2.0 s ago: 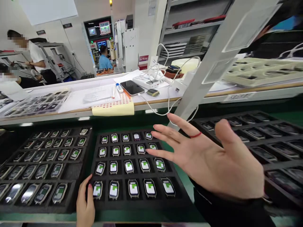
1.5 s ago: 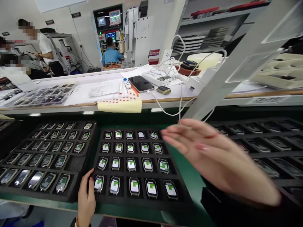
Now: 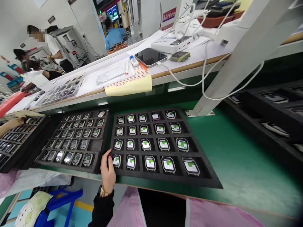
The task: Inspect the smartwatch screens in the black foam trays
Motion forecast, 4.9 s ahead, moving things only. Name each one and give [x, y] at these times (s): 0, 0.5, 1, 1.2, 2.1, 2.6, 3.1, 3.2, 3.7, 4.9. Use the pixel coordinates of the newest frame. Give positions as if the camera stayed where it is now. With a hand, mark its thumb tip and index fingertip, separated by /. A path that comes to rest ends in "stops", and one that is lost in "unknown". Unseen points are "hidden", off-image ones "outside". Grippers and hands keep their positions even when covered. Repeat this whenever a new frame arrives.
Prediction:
black foam tray of smartwatches: [146, 138] [145, 139] [145, 138] [145, 136] [145, 125] [145, 125] [145, 124] stops
left hand: [109, 156]/[111, 150] [109, 157]/[111, 151] [110, 158]/[110, 151] [110, 155]/[108, 148] [114, 143]/[112, 136] [117, 145]/[114, 135] [116, 145]/[113, 134] [116, 144]/[114, 134] [116, 141]/[114, 134] [116, 139]/[113, 133]

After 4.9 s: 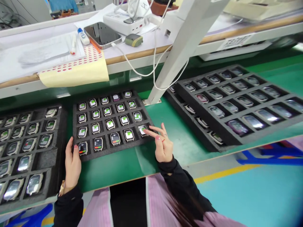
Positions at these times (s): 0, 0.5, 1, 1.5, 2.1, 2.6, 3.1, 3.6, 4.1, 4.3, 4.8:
black foam tray of smartwatches: [109, 119] [109, 119] [108, 119] [109, 125] [110, 126] stops
left hand: [76, 146]/[72, 138] [75, 146]/[72, 138] [75, 146]/[72, 138] [70, 152]/[71, 144] [69, 142]/[74, 137] stops
right hand: [156, 137]/[144, 131] [138, 140]/[127, 135] [152, 123]/[147, 116] [153, 130]/[151, 123] [141, 150]/[130, 146] [149, 141]/[137, 135] [139, 151]/[127, 151] [138, 150]/[127, 150] [151, 132]/[139, 129] [145, 143]/[133, 141] [144, 145]/[131, 143]

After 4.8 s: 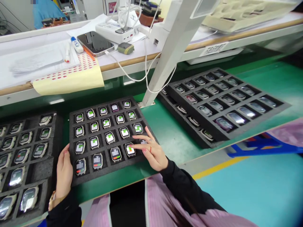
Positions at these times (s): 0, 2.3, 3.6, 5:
left hand: [67, 150]/[70, 144] [71, 151]/[72, 144] [73, 151]/[72, 141] [71, 146]/[71, 139]
right hand: [142, 147]/[130, 146] [115, 154]/[105, 143] [106, 145]/[94, 132] [134, 137]/[125, 128]

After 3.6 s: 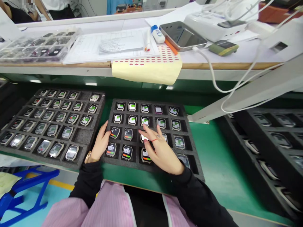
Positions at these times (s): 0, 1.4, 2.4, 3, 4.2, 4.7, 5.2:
black foam tray of smartwatches: [145, 129] [144, 127] [143, 127] [148, 127] [150, 138] stops
left hand: [109, 131]/[109, 121] [109, 125]/[109, 119] [109, 124]/[108, 119] [109, 124]/[108, 119] [115, 121]/[113, 113] [115, 123]/[113, 114] [116, 124]/[112, 114]
right hand: [146, 140]/[142, 123] [180, 146]/[172, 133] [195, 149]/[181, 139] [199, 143]/[195, 130] [148, 137]/[144, 117] [139, 137]/[135, 115] [146, 130]/[144, 109]

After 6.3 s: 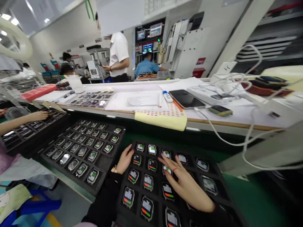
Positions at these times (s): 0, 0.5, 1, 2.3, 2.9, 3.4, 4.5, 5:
left hand: [133, 149]/[133, 144] [135, 148]/[134, 142] [135, 148]/[134, 141] [134, 148]/[133, 142] [137, 145]/[133, 138] [136, 143]/[134, 137] stops
right hand: [165, 168]/[161, 151] [159, 171]/[154, 152] [179, 168]/[168, 158] [207, 180]/[192, 167] [204, 186]/[192, 172] [202, 181]/[185, 170] [231, 189]/[208, 177] [229, 172]/[208, 163]

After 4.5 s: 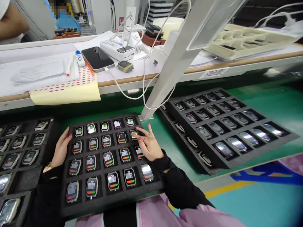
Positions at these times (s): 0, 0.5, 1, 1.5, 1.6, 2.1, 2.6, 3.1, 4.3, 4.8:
right hand: [140, 138]/[129, 135] [138, 126]/[128, 124] [134, 118]/[128, 119] [124, 116]/[120, 121] [114, 120]/[111, 124] [93, 134]/[88, 126] [92, 137]/[80, 129] [97, 134]/[83, 125] [111, 131]/[101, 121] [120, 131]/[111, 119]

